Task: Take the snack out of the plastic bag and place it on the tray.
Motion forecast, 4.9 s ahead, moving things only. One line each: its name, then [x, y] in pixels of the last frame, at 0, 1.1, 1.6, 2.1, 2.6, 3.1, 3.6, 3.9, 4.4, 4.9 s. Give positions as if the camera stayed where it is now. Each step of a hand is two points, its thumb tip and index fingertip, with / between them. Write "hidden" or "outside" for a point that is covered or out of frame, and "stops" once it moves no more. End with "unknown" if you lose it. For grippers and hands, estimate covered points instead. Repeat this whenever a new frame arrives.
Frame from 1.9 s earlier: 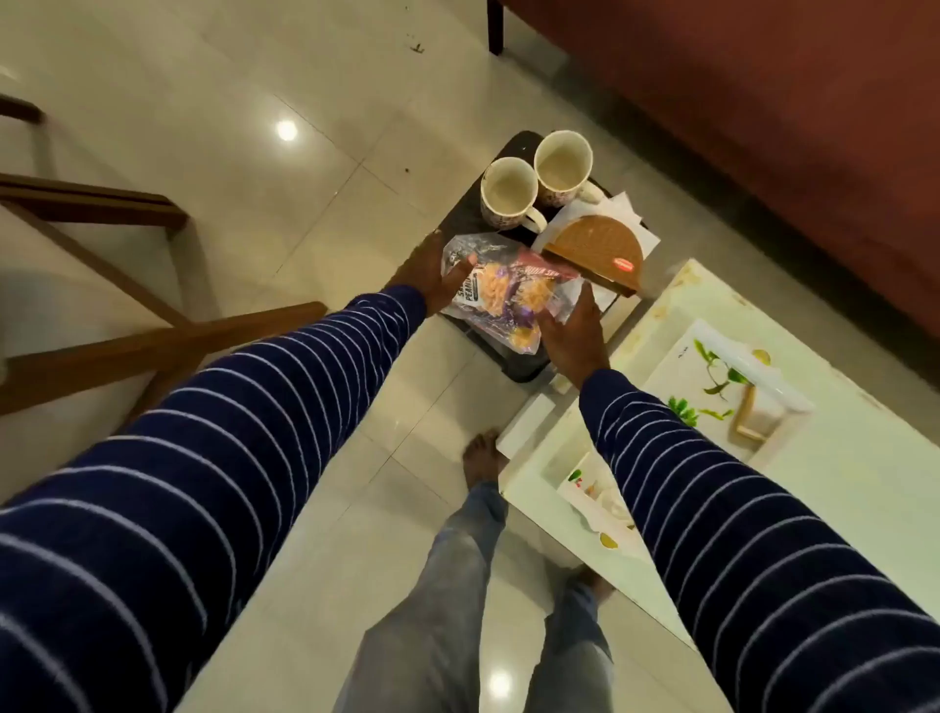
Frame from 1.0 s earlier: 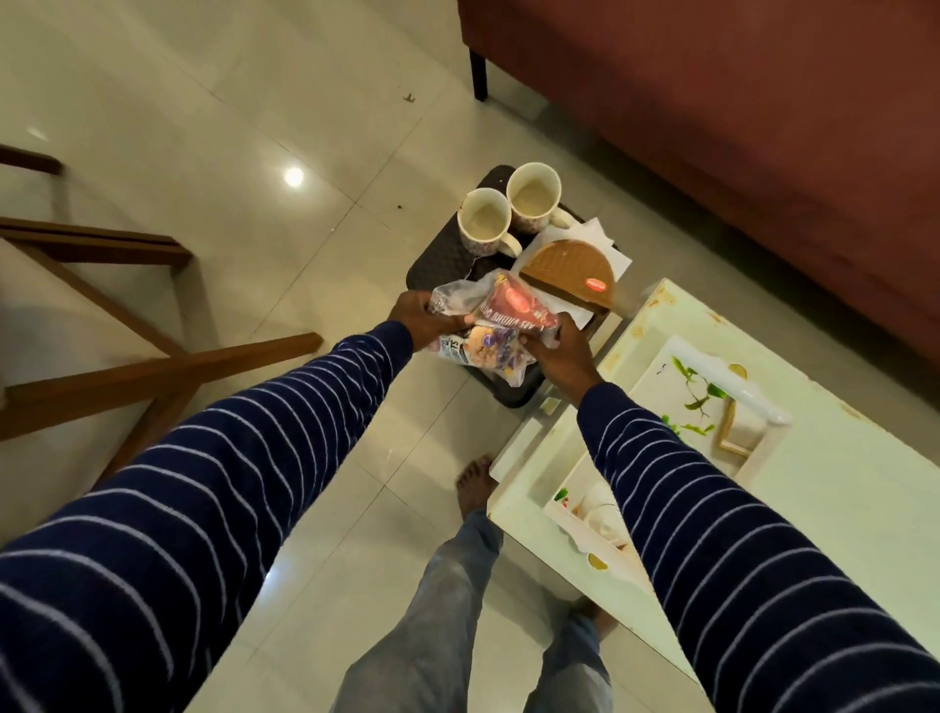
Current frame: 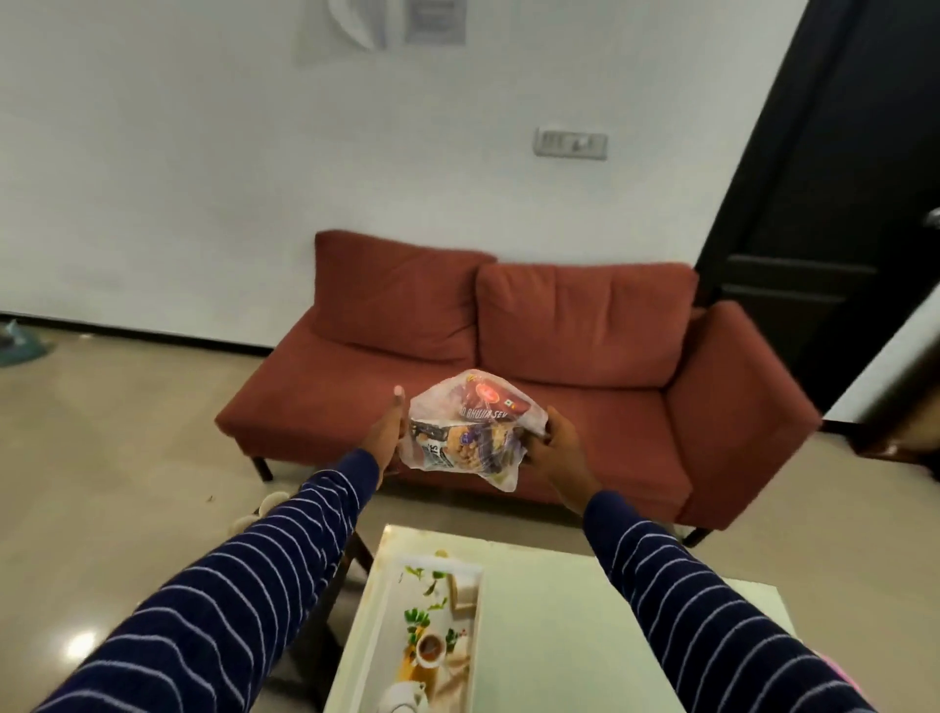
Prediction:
clear plastic bag with red zipper: [470, 429] [627, 287] [720, 273] [736, 324] [713, 321] [728, 315] [708, 317] [698, 298] [676, 268] [717, 319]
red and yellow aloo bhujia packet: [486, 412] [648, 283] [714, 318] [756, 362] [716, 365] [741, 358] [709, 370] [701, 355] [668, 326] [697, 381]
black salted peanuts packet: [444, 445] [588, 322] [645, 332] [678, 388] [648, 382] [677, 382] [642, 381] [629, 369] [611, 349] [632, 391]
left hand: [407, 385]/[433, 420] [624, 203]/[619, 224] [703, 184]/[715, 194] [738, 193]/[760, 203] [721, 197]/[725, 197] [745, 130]/[739, 124] [738, 127]/[736, 127] [700, 96]/[704, 99] [642, 87]/[640, 92] [735, 113]/[741, 119]
right hand: [529, 434]/[528, 425] [704, 297]/[720, 278] [845, 183]/[817, 196] [773, 157]/[738, 195] [739, 160]/[734, 172] [746, 144]/[737, 144] [746, 138]/[730, 152] [773, 158]/[757, 177] [823, 212]/[807, 224] [772, 189]/[752, 209]

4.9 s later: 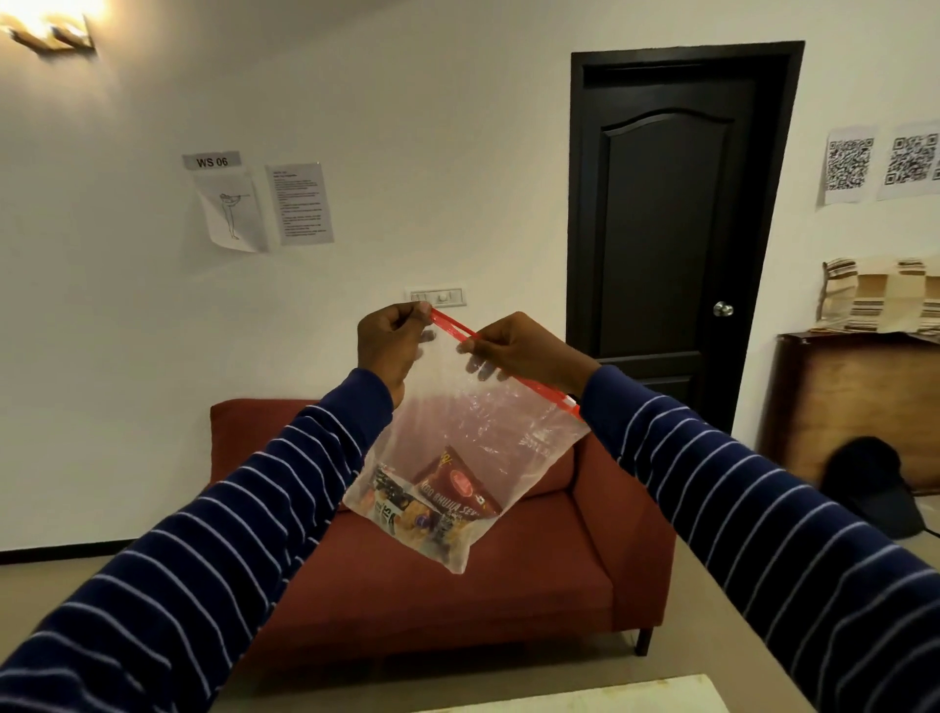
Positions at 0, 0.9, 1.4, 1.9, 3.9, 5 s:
clear plastic bag with red zipper: [460, 438] [458, 456] [474, 477] [470, 496] [435, 581] outside
red and yellow aloo bhujia packet: [455, 490] [441, 506] [470, 530] [462, 548] [433, 546] [312, 657]
black salted peanuts packet: [405, 510] [392, 518] [414, 537] [418, 537] [407, 656] hidden
left hand: [424, 304]/[430, 307] [423, 335]/[428, 338] [422, 344]/[429, 345] [434, 379]/[422, 391] [394, 508]/[400, 510] outside
right hand: [465, 345]/[462, 357] [453, 364]/[456, 381] [449, 376]/[447, 385] [448, 389]/[441, 399] [430, 491]/[429, 491] [321, 618]/[320, 620]

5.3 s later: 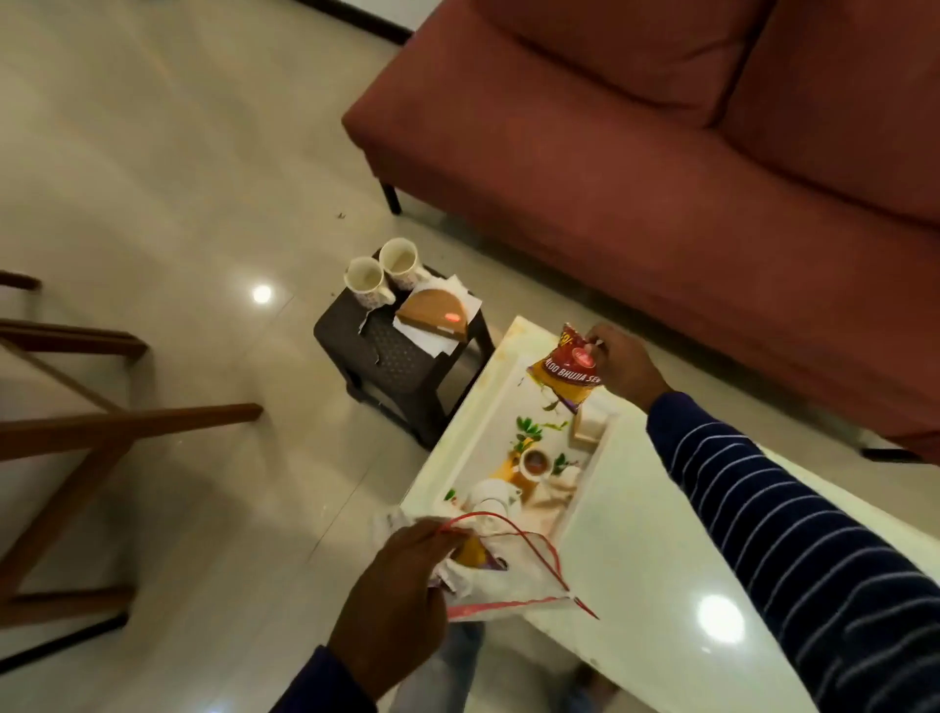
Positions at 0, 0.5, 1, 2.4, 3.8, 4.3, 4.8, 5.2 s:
clear plastic bag with red zipper: [485, 567] [485, 511] [510, 486] [527, 471] [512, 493] [521, 503] [541, 577] [540, 564]
red and yellow aloo bhujia packet: [568, 370] [535, 386] stops
red and yellow aloo bhujia packet: hidden hidden [515, 480] [617, 405] [598, 401] stops
black salted peanuts packet: hidden [433, 474] [498, 502] [510, 477] hidden [609, 461] [566, 424] [561, 416]
left hand: [449, 577]/[472, 527] [460, 528]/[480, 476] [493, 512]/[510, 458] [484, 499]/[496, 440] [556, 541]/[558, 480] [528, 530]/[502, 481] [523, 606]/[504, 581] [515, 585]/[512, 558]
right hand: [584, 346]/[584, 353] [553, 367]/[553, 368] [540, 454]/[524, 453] [623, 417]/[617, 415] unknown

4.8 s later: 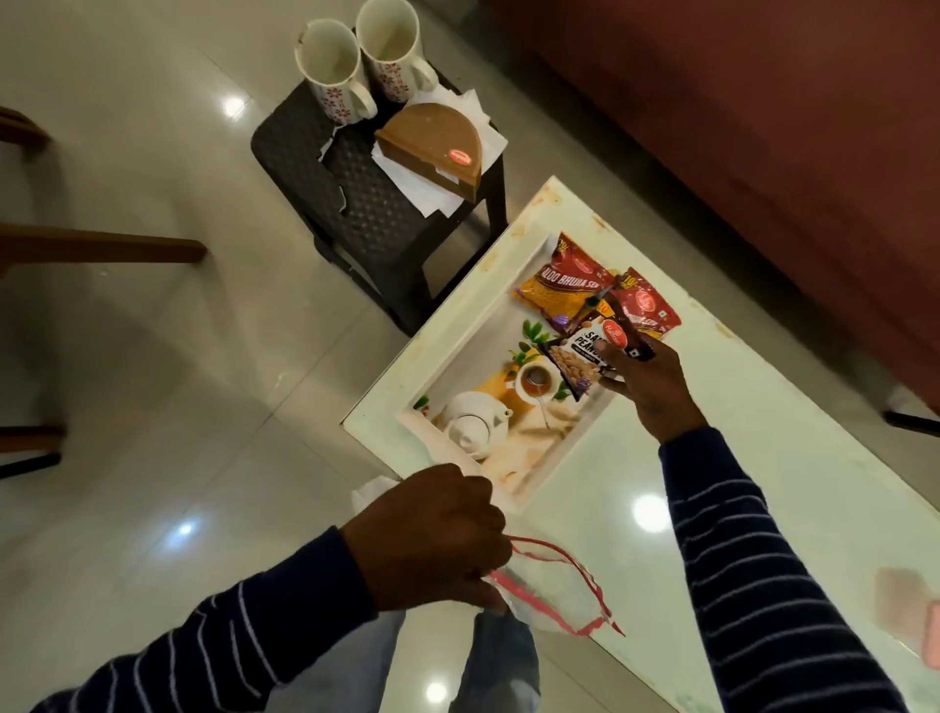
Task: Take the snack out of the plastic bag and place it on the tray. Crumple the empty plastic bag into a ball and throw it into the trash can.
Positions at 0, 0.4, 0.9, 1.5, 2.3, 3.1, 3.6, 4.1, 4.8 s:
clear plastic bag with red zipper: [532, 576] [534, 556] [741, 550] hidden hidden hidden hidden hidden hidden
left hand: [499, 613]/[476, 571] [492, 577]/[493, 541] [721, 586]/[677, 539] unknown
right hand: [596, 343]/[601, 329] [589, 328]/[611, 315] [702, 630]/[721, 453] unknown

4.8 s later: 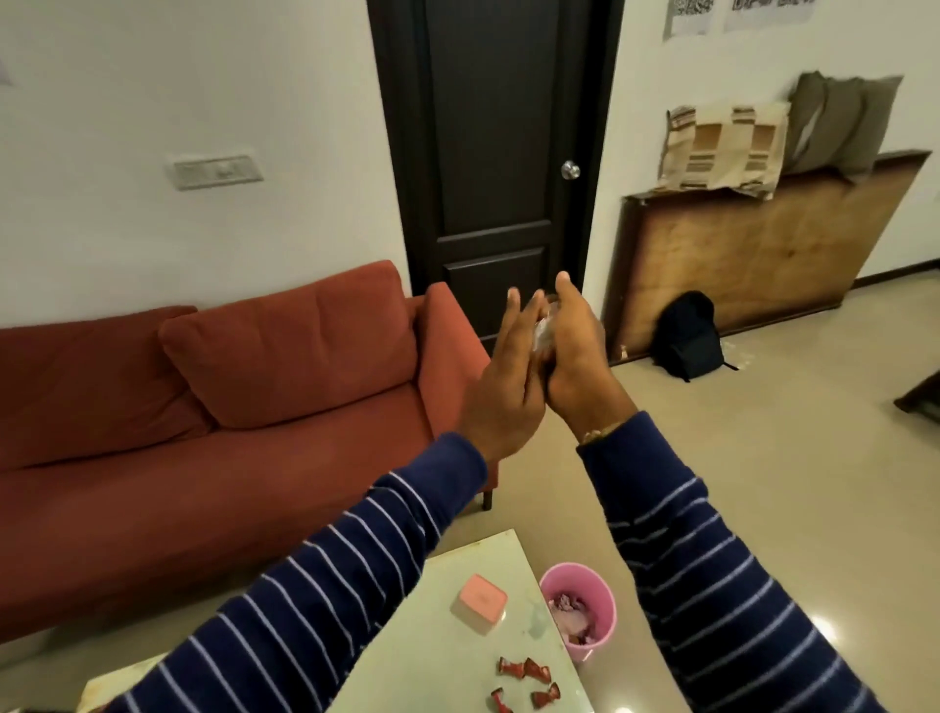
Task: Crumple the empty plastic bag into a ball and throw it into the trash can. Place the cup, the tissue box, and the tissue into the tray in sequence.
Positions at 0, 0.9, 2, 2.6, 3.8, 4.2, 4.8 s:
clear plastic bag with red zipper: [545, 332] [630, 518] hidden hidden hidden hidden hidden
left hand: [541, 352]/[536, 305] [585, 516]/[584, 519] [389, 629]/[390, 620] [14, 710]/outside outside outside outside
right hand: [559, 282]/[525, 307] [635, 519]/[631, 523] [539, 554]/[533, 560] [238, 578]/[247, 535] outside outside outside

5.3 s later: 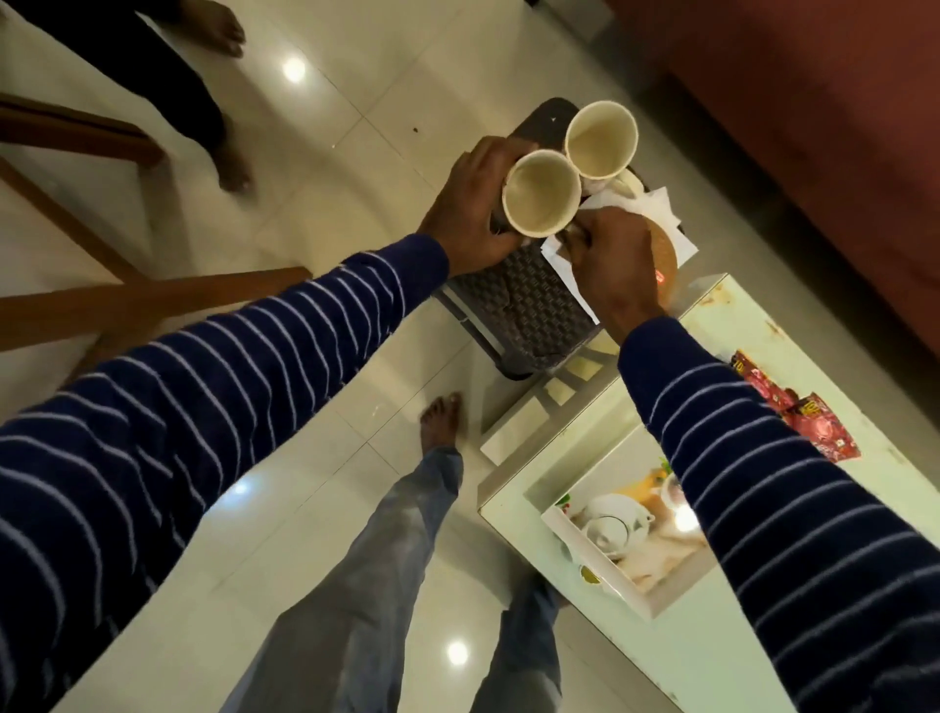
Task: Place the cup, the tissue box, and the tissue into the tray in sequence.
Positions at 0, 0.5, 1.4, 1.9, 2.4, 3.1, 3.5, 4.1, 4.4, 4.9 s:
white patterned mug: [540, 196] [670, 407] [603, 532] stops
white patterned mug: [601, 144] [601, 144] [601, 144] [601, 144] [601, 144] [637, 147] [756, 399] [701, 606] [672, 601] [679, 612]
left hand: [535, 239]/[527, 155] [662, 459]/[668, 374] [602, 569]/[606, 499] [604, 537]/[590, 440] [577, 194]/[552, 100] [638, 204]/[617, 119] [746, 457]/[741, 369] [691, 641]/[707, 574] [661, 632]/[677, 565] [655, 627]/[688, 550]
right hand: [572, 225]/[559, 242] [708, 458]/[706, 472] [629, 561]/[624, 559] [639, 550]/[658, 521] [670, 237]/[674, 208] [670, 193]/[662, 197] [782, 459]/[776, 468] [711, 629]/[705, 636] [683, 619]/[681, 630] [685, 631]/[703, 596]

